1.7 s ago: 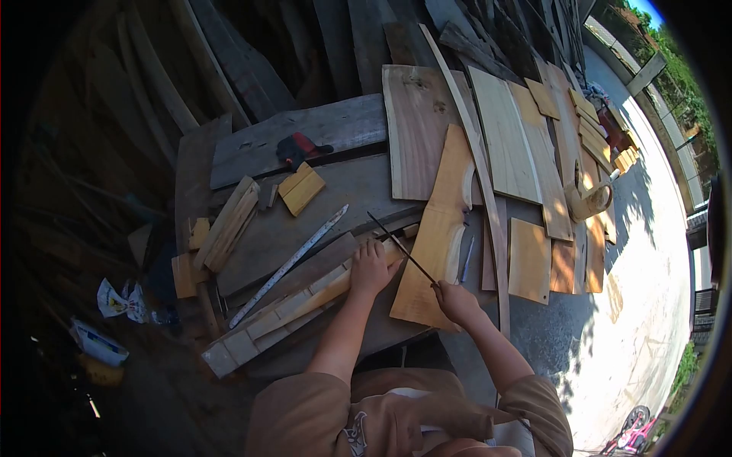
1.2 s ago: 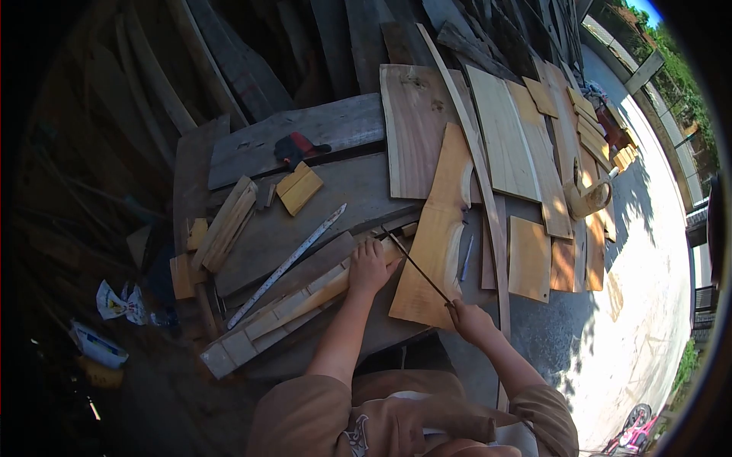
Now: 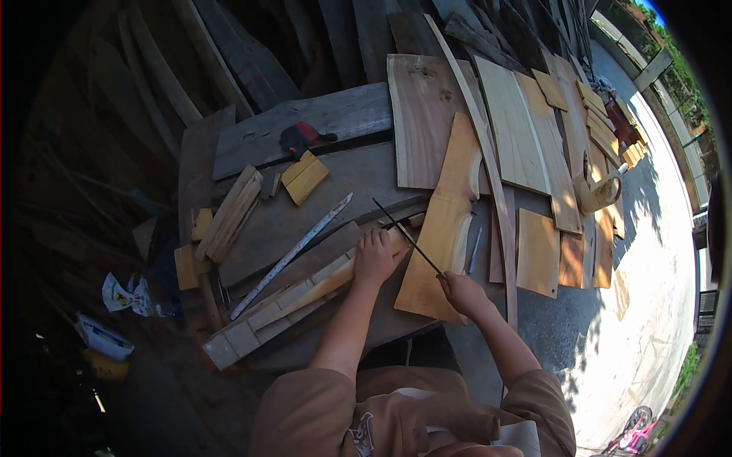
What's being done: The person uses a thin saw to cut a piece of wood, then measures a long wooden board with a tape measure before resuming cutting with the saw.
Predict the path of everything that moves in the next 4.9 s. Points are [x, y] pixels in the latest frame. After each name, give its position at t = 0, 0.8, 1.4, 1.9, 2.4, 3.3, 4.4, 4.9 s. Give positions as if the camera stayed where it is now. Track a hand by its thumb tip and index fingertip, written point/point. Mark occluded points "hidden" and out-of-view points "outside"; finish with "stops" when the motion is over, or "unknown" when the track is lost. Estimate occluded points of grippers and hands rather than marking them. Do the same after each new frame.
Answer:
thin hand saw: [415, 246] [404, 231] [408, 234] [464, 262] [422, 196] [401, 188] stops
left hand: [404, 249]/[381, 232] [404, 249]/[382, 232] [405, 248]/[382, 233] [405, 257]/[379, 227] [354, 283]/[336, 268] [347, 271]/[334, 267] [334, 275]/[331, 271] [348, 281]/[332, 268]
right hand: [440, 278]/[447, 282] [429, 265]/[435, 269] [431, 271]/[438, 276] [482, 311]/[484, 313] [445, 233]/[447, 235] [425, 215]/[431, 220] stops

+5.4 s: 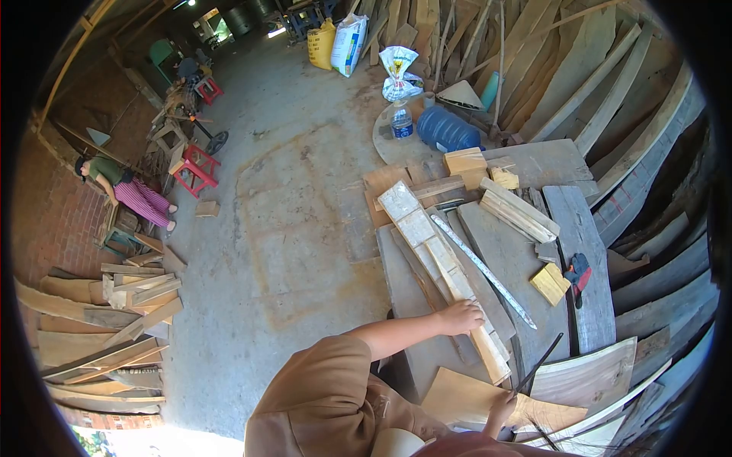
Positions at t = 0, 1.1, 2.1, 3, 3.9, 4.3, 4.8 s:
thin hand saw: [536, 368] [521, 389] stops
left hand: [468, 335]/[483, 322] [459, 308]/[469, 298] [445, 287]/[459, 272] [419, 248]/[422, 240] [443, 226]/[448, 220] stops
right hand: [512, 391]/[507, 393] [489, 415]/[502, 420] [448, 446]/[454, 448] [488, 369]/[511, 368] [468, 328]/[476, 319] [461, 317]/[472, 306] [473, 346]/[489, 342]

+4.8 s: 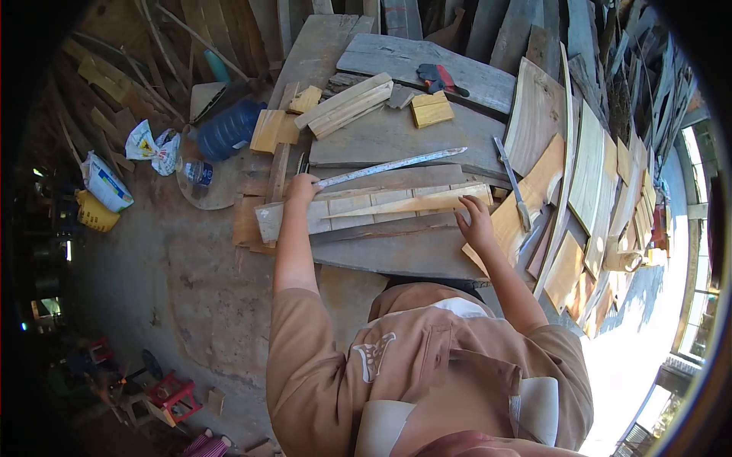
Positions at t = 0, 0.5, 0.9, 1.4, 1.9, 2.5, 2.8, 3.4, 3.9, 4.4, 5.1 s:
white and blue measuring tape strip: [389, 166] [391, 159] [411, 147] [432, 213] [402, 218] [403, 210] [400, 210] [397, 212] stops
left hand: [322, 188]/[317, 185] [322, 173]/[316, 169] [328, 181]/[324, 180] [356, 235]/[355, 230] [393, 235]/[400, 215] [393, 220]/[399, 206] stops
right hand: [456, 215]/[461, 198] [491, 216]/[496, 205] [480, 211]/[486, 201] [492, 199]/[484, 203] [461, 200]/[453, 206] [505, 203]/[491, 207] [500, 195]/[492, 202] [494, 193]/[491, 203] stops

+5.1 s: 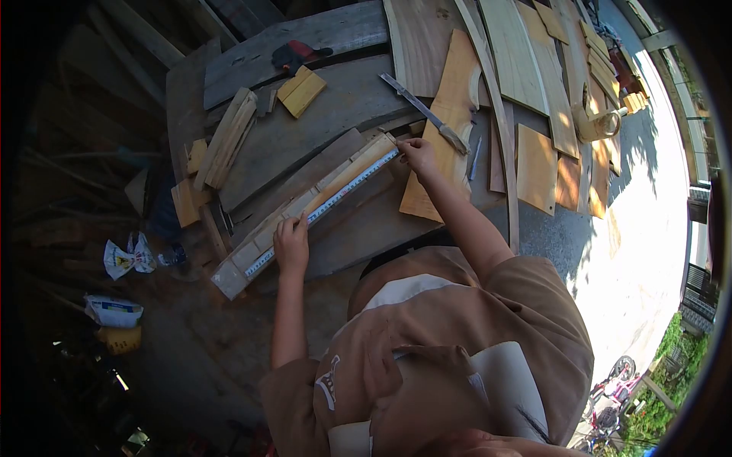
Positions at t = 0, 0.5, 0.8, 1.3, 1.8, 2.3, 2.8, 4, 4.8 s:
left hand: [306, 226]/[305, 214] [305, 226]/[306, 214] [311, 228]/[301, 211] [237, 279]/[229, 287] [251, 268]/[253, 268] [245, 265]/[252, 264] [251, 260]/[255, 262] stops

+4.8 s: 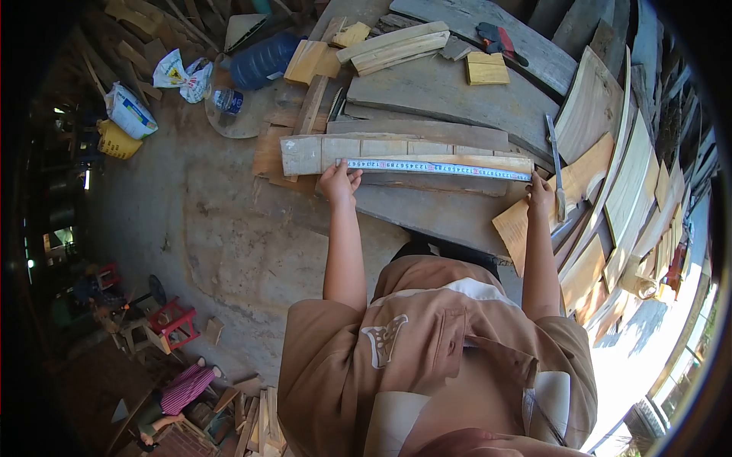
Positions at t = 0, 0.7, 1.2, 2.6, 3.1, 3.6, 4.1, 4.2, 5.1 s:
white and blue measuring tape strip: [438, 168] [437, 167] [436, 167] [435, 166] [444, 159] [415, 105] [393, 72] [398, 71] [415, 79]
left hand: [343, 160]/[346, 162] [343, 158]/[347, 163] [343, 158]/[346, 162] [343, 158]/[347, 162] [331, 152]/[335, 155] [299, 122]/[305, 124] [311, 101]/[319, 103] [315, 99]/[322, 101] [459, 154]/[450, 136]
right hand: [533, 172]/[531, 177] [534, 172]/[531, 177] [533, 172]/[530, 178] [534, 172]/[530, 178] [559, 176]/[548, 177] [561, 212]/[550, 209] [559, 245]/[552, 245] [558, 245]/[551, 246] [545, 242]/[542, 244]

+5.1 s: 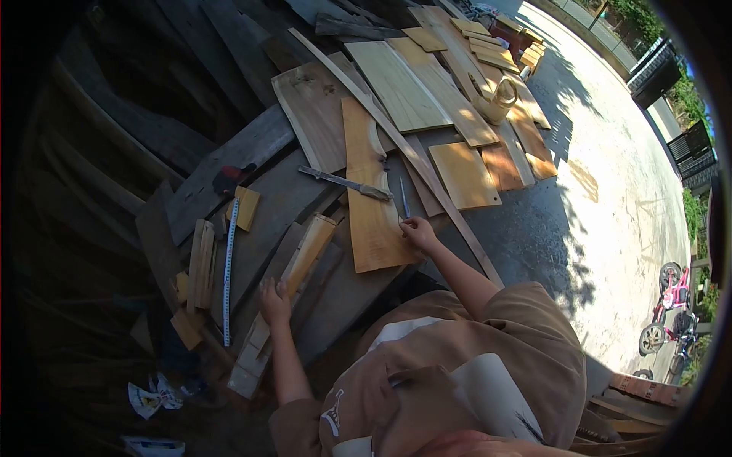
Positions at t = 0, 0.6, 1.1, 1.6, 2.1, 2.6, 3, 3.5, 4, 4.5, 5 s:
white and blue measuring tape strip: [228, 272] [228, 272] [228, 272] [228, 272] [228, 272] [232, 261] [218, 271] [317, 247] [319, 254] [312, 273] [299, 285]
long tapered light wood strip: [292, 278] [293, 292] [296, 278] [298, 281] [291, 288] [286, 293] stops
left hand: [283, 282]/[271, 279] [303, 293]/[287, 287] [297, 289]/[285, 278] [301, 290]/[289, 280] [274, 292]/[263, 289] [224, 328]/[219, 325] [237, 337]/[233, 339] [308, 330]/[298, 329] [292, 330]/[277, 324] [271, 353]/[269, 355] [258, 359]/[256, 363]
right hand: [399, 224]/[404, 224] [396, 224]/[399, 225] [389, 223]/[392, 225] [350, 230]/[352, 227] [355, 234]/[357, 232] [372, 230]/[374, 231] [344, 241]/[346, 242] [320, 204]/[315, 218] [327, 216]/[329, 218] [325, 226]/[328, 230] [321, 220]/[331, 228]

